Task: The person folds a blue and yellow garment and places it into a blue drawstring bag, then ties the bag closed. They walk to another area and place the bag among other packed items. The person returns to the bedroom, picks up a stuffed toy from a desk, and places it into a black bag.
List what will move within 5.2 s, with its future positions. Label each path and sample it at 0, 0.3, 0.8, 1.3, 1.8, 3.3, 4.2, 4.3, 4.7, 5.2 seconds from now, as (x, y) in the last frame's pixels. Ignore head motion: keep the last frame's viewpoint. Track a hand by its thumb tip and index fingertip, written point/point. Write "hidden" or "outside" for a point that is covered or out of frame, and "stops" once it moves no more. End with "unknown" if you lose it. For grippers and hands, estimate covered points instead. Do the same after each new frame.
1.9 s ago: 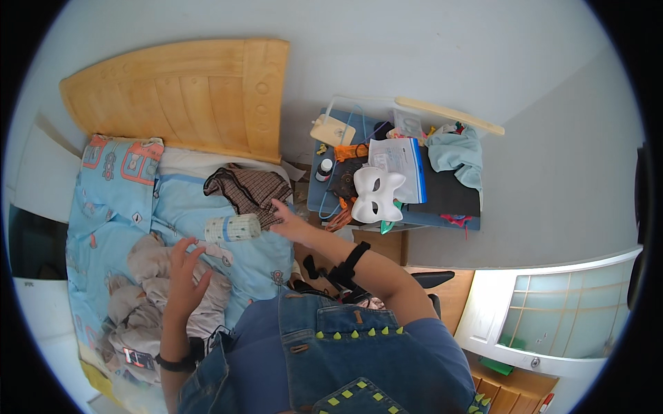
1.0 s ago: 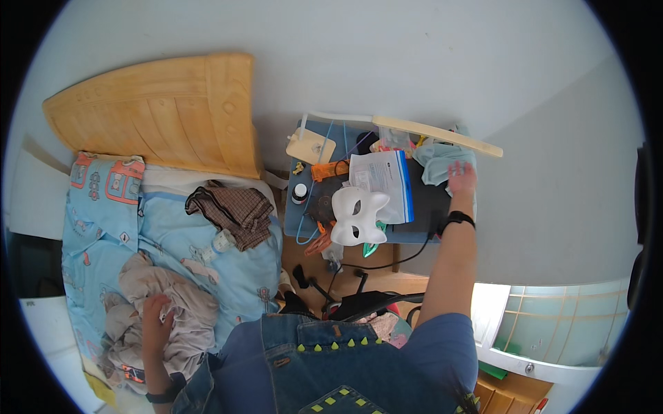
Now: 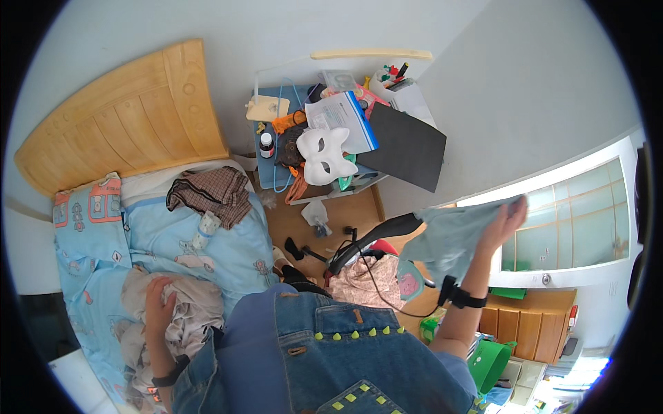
light blue garment: (451, 238) (408, 237) (380, 243) (387, 229) stops
black mat: (406, 148) (406, 148) (406, 148) (409, 145) (479, 104) (426, 125) stops
blue and pink stuffed toy: (406, 134) (406, 134) (406, 134) (406, 134) (406, 134) (338, 149) (216, 395) (225, 409) outside outside
left hand: (173, 298)/(169, 284) (171, 292)/(167, 277) (172, 299)/(167, 286) (171, 298)/(165, 285) (171, 287)/(168, 275) (127, 298)/(97, 309) (213, 395)/(199, 361) (229, 408)/(209, 375) outside outside
right hand: (506, 207)/(524, 198) (435, 221)/(447, 203) (375, 218)/(378, 209) (428, 168)/(427, 171) (471, 133)/(467, 132) (359, 165)/(362, 155) (237, 349)/(235, 343) (239, 363)/(232, 354) outside/(246, 409) outside

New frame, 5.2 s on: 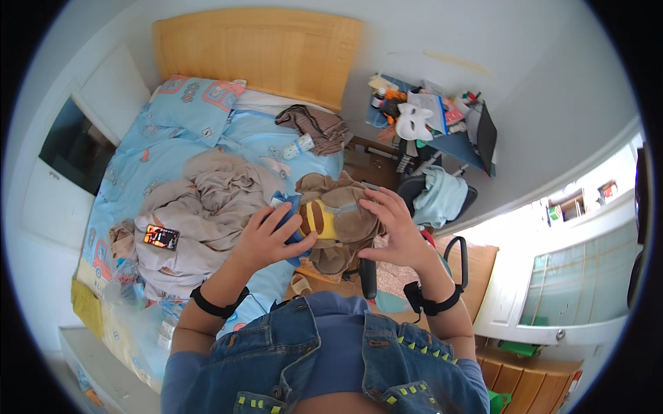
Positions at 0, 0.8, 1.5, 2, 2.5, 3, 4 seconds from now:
blue and pink stuffed toy: (329, 223) (407, 335) (353, 345) (343, 316) (448, 385) outside (568, 279)
left hand: (296, 232)/(313, 234) (386, 349)/(402, 348) (323, 350)/(338, 327) (320, 317)/(330, 289) (380, 342)/(388, 330) (449, 359)/(452, 353) (534, 249)/(531, 244)
right hand: (361, 255)/(363, 201) (408, 338)/(415, 339) (378, 353)/(382, 327) (364, 328)/(382, 304) (447, 400)/(459, 388) outside (568, 292)/(569, 290)

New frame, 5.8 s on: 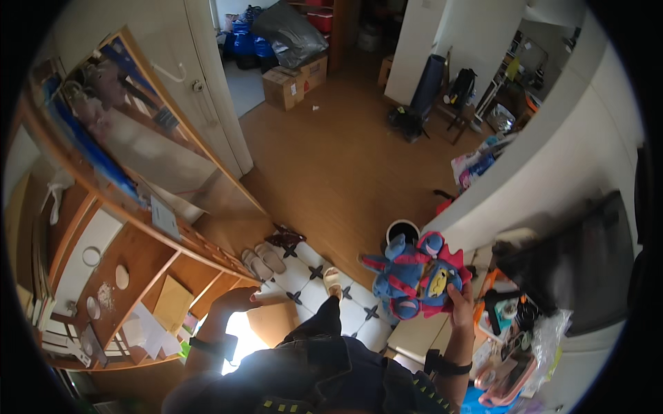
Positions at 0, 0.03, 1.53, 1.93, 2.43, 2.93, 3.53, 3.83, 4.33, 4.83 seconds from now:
blue and pink stuffed toy: (416, 276) (419, 270) (291, 64) (284, 46) (257, 42) (268, 36) (281, 30) (281, 30) hidden hidden
left hand: (262, 305)/(257, 292) (265, 295)/(260, 282) (247, 70)/(243, 71) (230, 60)/(225, 63) (214, 53)/(211, 55) (205, 44)/(206, 43) (210, 46)/(211, 46) (221, 42)/(224, 42) (256, 40)/(262, 40) (300, 46)/(306, 49)
right hand: (449, 286)/(454, 271) (452, 276)/(456, 261) (287, 29)/(286, 30) (277, 18)/(277, 18) (254, 15)/(255, 16) (261, 19)/(262, 20) (264, 10)/(266, 11) (264, 8)/(266, 7) (254, 28)/(250, 27) (246, 49)/(243, 47)

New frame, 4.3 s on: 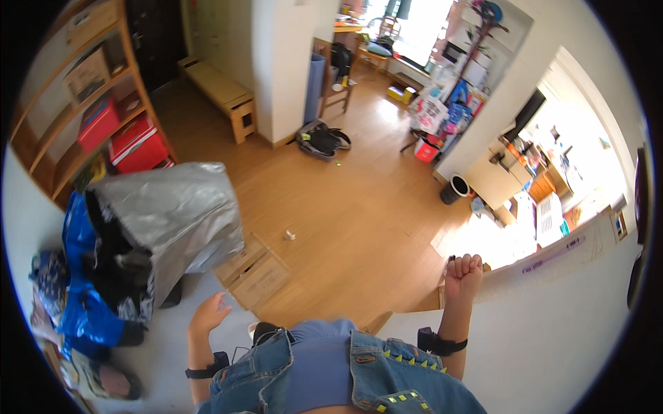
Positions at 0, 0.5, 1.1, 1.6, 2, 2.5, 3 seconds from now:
left hand: (230, 311)/(224, 296) (326, 205)/(324, 197) (437, 162)/(436, 158) (472, 154)/(468, 153) (506, 158)/(505, 158) (540, 185)/(540, 185) (555, 208)/(556, 209)
right hand: (467, 258)/(471, 266) (499, 259)/(502, 263) (529, 249)/(530, 250) (553, 206)/(555, 206) (565, 214)/(565, 214) (576, 243)/(576, 242) (586, 251)/(586, 250)

